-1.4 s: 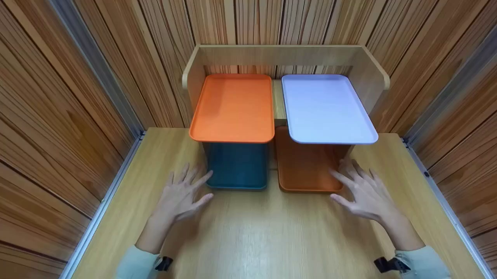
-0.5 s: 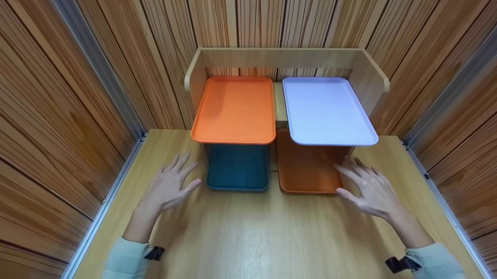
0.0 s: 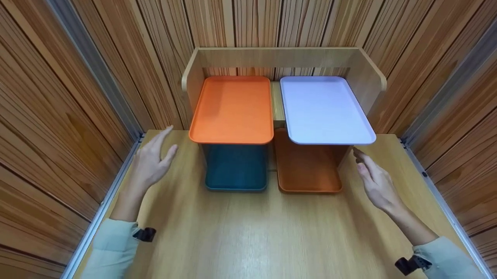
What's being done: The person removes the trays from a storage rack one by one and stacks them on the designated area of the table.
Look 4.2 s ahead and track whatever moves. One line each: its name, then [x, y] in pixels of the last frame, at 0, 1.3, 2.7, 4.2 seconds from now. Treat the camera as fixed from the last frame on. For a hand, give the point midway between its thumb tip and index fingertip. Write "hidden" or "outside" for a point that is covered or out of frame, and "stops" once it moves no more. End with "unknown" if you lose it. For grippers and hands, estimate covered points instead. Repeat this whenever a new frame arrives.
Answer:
left hand: [178, 136] [181, 88] [195, 88] [195, 89]
right hand: [359, 157] [384, 128] [367, 131] [381, 133]

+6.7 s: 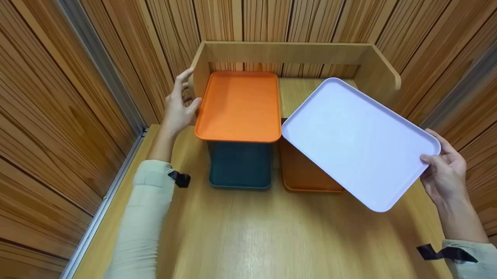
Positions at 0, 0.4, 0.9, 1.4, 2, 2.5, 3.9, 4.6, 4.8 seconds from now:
lavender plastic tray: hidden [349, 153] [340, 166] [331, 177] [314, 188] [301, 190] [285, 214] [281, 224] [279, 225]

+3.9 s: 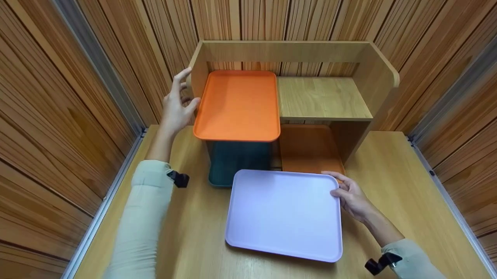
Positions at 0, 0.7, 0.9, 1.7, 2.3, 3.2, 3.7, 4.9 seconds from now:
lavender plastic tray: [285, 213] [280, 223] stops
right hand: [329, 184] [321, 192] [319, 193] [319, 199] [322, 200] [323, 195] [326, 178] [303, 134]

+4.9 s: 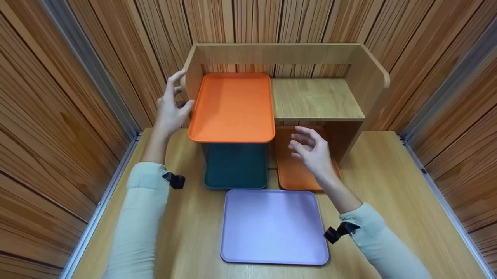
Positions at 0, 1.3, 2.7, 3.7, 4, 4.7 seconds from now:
bright red-orange plastic tray: [234, 106] [233, 107] [249, 111] [269, 116] [275, 118] [287, 122]
right hand: [297, 135] [271, 123] [291, 128] [316, 130] [323, 131] [342, 132]

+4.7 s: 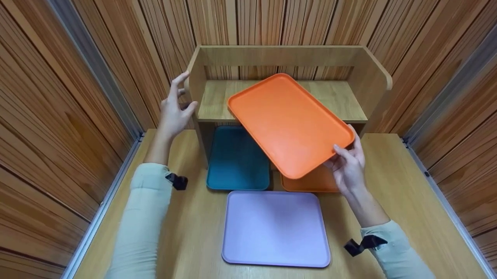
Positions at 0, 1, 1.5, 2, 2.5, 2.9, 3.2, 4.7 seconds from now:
bright red-orange plastic tray: [289, 123] [293, 140] [291, 150] [290, 164] [289, 178] [286, 189] [286, 198] [284, 227]
right hand: [344, 134] [354, 142] [353, 148] [351, 154] [346, 160] [341, 168] [338, 174] [329, 199]

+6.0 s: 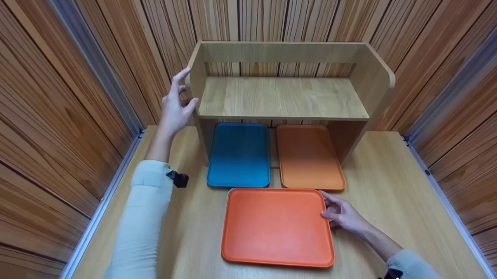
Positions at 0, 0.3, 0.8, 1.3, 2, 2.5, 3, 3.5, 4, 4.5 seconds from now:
right hand: [323, 202] [322, 202] [320, 202] [322, 199] [338, 182] [344, 175] [350, 173] [347, 174] stops

